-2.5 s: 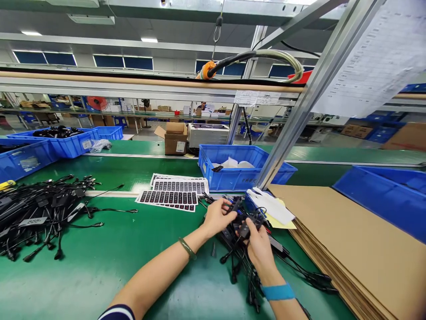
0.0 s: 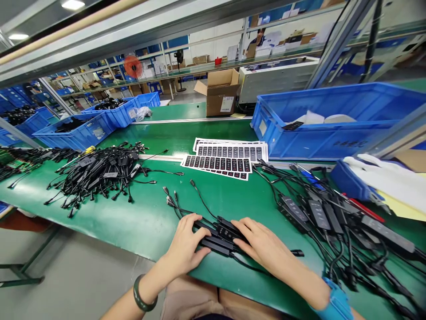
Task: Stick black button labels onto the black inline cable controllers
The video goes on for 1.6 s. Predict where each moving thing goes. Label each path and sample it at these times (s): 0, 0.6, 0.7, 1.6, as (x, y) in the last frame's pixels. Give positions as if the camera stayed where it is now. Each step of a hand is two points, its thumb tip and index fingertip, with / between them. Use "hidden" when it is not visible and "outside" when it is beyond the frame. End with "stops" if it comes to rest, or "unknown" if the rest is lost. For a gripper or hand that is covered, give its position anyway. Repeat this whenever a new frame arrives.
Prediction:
bunch of black cable controllers: (220, 236) (225, 241) (224, 240) outside
left hand: (207, 246)/(209, 237) (215, 250)/(215, 219) (220, 254)/(214, 215) (325, 297)/(304, 292)
right hand: (237, 236)/(229, 225) (228, 258)/(227, 224) (223, 265)/(228, 222) outside

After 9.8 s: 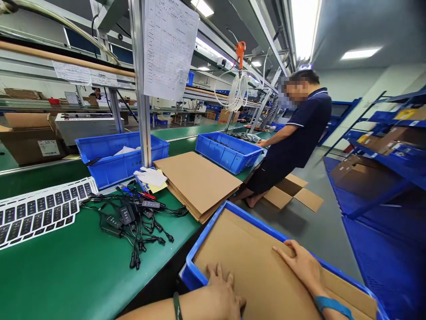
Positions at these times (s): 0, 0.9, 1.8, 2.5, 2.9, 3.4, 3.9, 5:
brown cardboard sheet: (256, 267) (221, 227) hidden hidden hidden hidden hidden hidden
bunch of black cable controllers: (118, 220) (132, 220) (129, 237) (132, 244) (130, 244) (127, 247) (133, 245) (128, 234)
left hand: outside/(244, 300) (115, 234)/(125, 220) (111, 256)/(119, 242) (117, 266)/(120, 243) (115, 267)/(125, 233) (117, 271)/(127, 233) (116, 272)/(127, 233) (94, 246)/(94, 220)
right hand: (274, 245)/(281, 247) (190, 223)/(190, 222) (132, 226)/(131, 221) (147, 229)/(137, 223) (136, 230)/(136, 228) (150, 209)/(152, 207) (138, 215)/(142, 214) (121, 249)/(119, 223)

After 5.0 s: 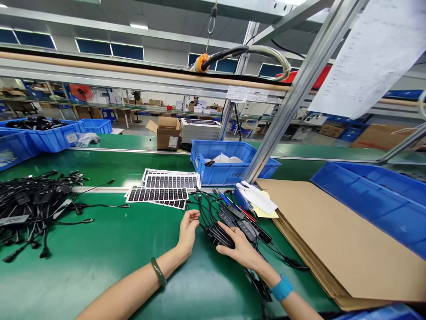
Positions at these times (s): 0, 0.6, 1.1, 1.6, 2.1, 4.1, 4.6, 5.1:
bunch of black cable controllers: (221, 236) (218, 243) (218, 241) (229, 245) (247, 250) hidden hidden hidden
bunch of black cable controllers: (242, 227) (242, 227) (242, 227) (242, 227) (242, 227) (243, 225) (220, 228) (220, 231)
left hand: (202, 231)/(203, 209) (223, 246)/(224, 215) (212, 214)/(220, 207) (207, 232)/(205, 242) (207, 219)/(236, 240) (231, 231)/(236, 220) (214, 235)/(215, 227) (214, 244)/(216, 235)
right hand: (219, 249)/(218, 223) (214, 254)/(220, 225) (214, 254)/(220, 222) (227, 253)/(223, 227) (260, 234)/(240, 242) unknown

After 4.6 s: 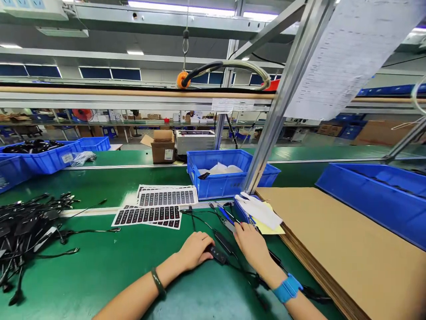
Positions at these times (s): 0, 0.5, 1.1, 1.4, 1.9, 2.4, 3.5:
bunch of black cable controllers: (221, 249) (221, 253) (226, 259) (229, 268) (239, 269) (241, 272) (250, 249)
left hand: (215, 257)/(215, 247) (214, 270)/(217, 258) (219, 274)/(221, 263) (223, 278)/(232, 255) (239, 289)/(245, 256) (236, 292)/(245, 252) (222, 248)/(229, 265)
right hand: (236, 231)/(232, 228) (225, 251)/(224, 245) (231, 254)/(225, 246) (243, 256)/(237, 256) (254, 252)/(247, 245) (265, 256)/(259, 250) (258, 240)/(233, 253)

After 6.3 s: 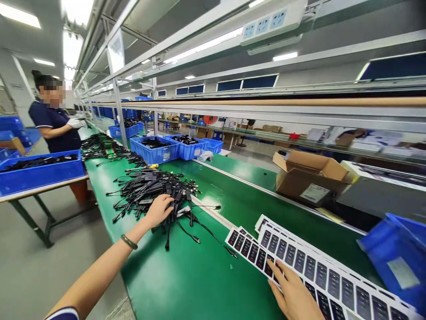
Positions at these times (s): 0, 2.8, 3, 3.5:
sheet of black button labels: (280, 271) outside outside outside
left hand: (172, 207)/(175, 201) outside outside outside
right hand: (272, 280)/(266, 263) outside outside outside

